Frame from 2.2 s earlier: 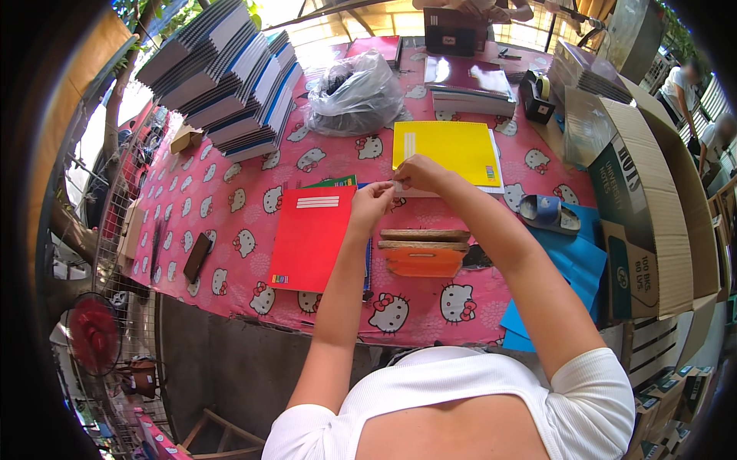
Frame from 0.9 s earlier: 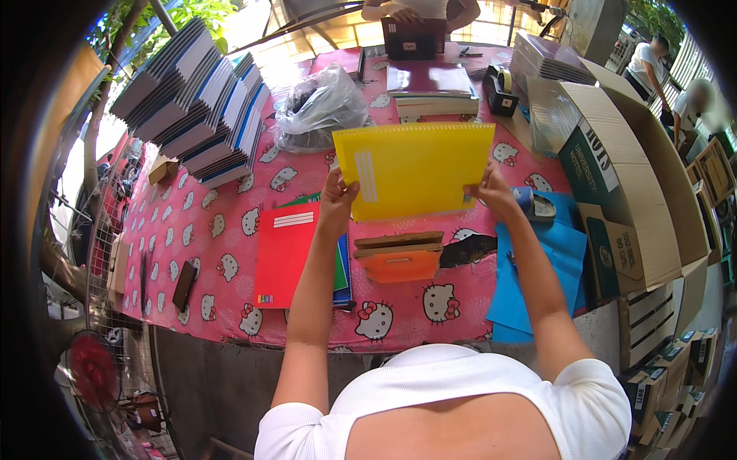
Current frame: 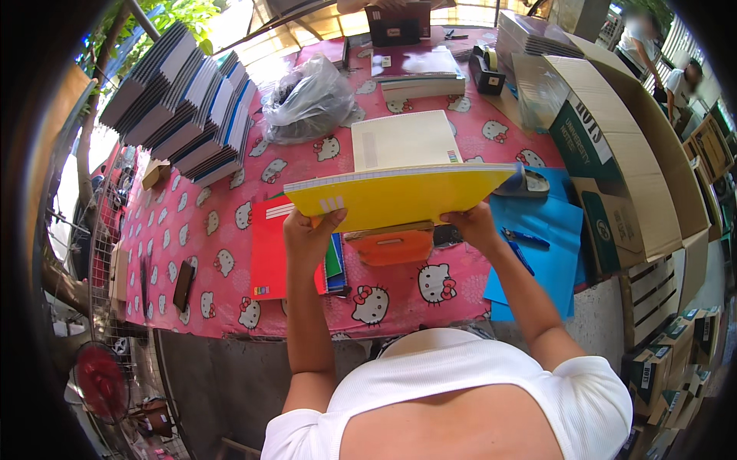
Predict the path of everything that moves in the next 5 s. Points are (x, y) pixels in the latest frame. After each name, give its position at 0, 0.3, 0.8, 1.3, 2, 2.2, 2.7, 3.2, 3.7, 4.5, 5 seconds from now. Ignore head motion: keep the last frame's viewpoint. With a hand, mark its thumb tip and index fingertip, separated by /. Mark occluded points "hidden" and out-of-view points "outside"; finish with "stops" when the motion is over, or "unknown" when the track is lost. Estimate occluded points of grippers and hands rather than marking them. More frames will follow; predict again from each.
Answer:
yellow notebook: (397, 195) (389, 215) (386, 218) (380, 217) (376, 219) stops
black spiral binding coil: hidden hidden hidden hidden (528, 179) (508, 216) (514, 210) stops
left hand: (337, 217)/(316, 190) (395, 205)/(351, 160) (427, 205)/(424, 196) (429, 205)/(425, 203) (429, 202)/(427, 195) (438, 206)/(434, 200) (441, 208)/(432, 201) (444, 209)/(431, 204) (444, 211)/(429, 208) (446, 207)/(443, 196) (450, 217)/(459, 203)
right hand: (439, 222)/(437, 207) (437, 234)/(437, 218) (538, 225)/(552, 213) (556, 191)/(561, 185) (529, 180)/(529, 167) (481, 216)/(478, 204) (475, 211)/(474, 199) (476, 207)/(471, 197) (469, 215)/(472, 201) stops

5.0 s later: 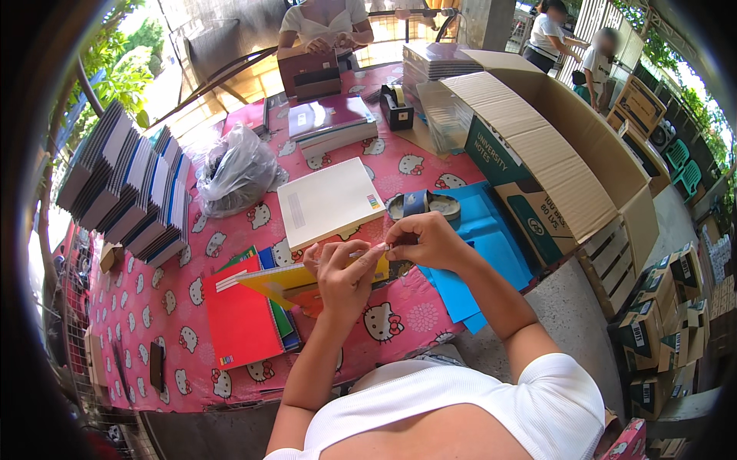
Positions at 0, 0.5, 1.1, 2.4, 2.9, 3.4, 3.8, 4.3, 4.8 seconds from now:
left hand: (376, 259)/(380, 245) (376, 253)/(381, 246) (371, 247)/(368, 238) stops
right hand: (391, 255)/(391, 243) (390, 253)/(388, 241) (384, 248)/(385, 234) (391, 244)/(386, 233) (384, 246)/(384, 238) (382, 243)/(384, 236) (374, 245)/(377, 239) stops

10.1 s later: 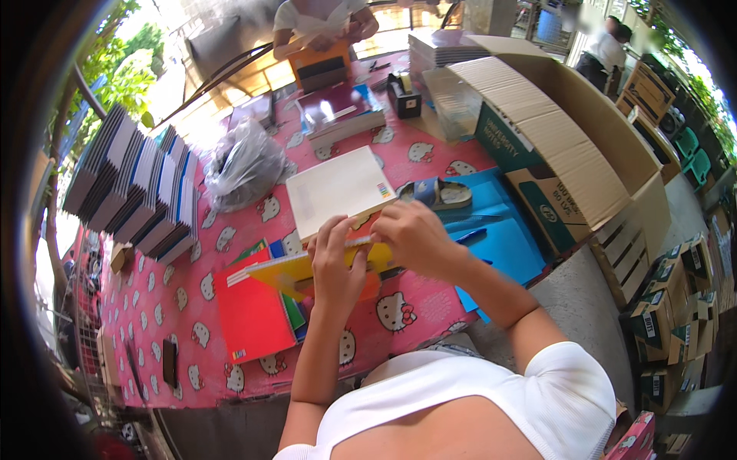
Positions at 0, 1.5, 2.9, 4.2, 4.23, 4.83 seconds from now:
yellow notebook: (317, 269) (323, 265) (342, 261) (331, 262) (330, 260) (355, 253)
black spiral binding coil: (426, 229) (415, 224) (379, 232) (338, 242) (336, 241) (355, 237)
blue slide sandal: (434, 194) (385, 199) (351, 211) (316, 223) (321, 212) (416, 193)
left hand: (366, 244)/(355, 223) (355, 251)/(340, 246) (325, 262)/(305, 256) (272, 275)/(258, 264) (270, 276)/(257, 264) (296, 268)/(285, 256)
right hand: (376, 238)/(377, 229) (405, 207)/(393, 184) (369, 233)/(346, 216) (335, 213)/(318, 205) (343, 205)/(328, 197) (372, 206)/(373, 171)

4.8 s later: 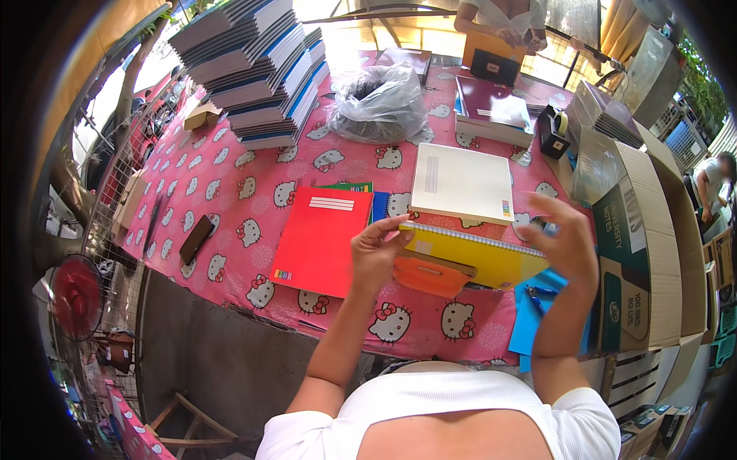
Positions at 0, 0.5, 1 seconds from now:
yellow notebook: (472, 253) (477, 258) (494, 256)
black spiral binding coil: (481, 239) (487, 247) (513, 242)
blue slide sandal: (544, 232) (557, 240) (557, 240)
left hand: (408, 233)/(404, 215) (410, 231)/(407, 212) (449, 232)/(442, 221)
right hand: (520, 224)/(533, 195) (431, 248)/(438, 217) (543, 305)/(564, 283)

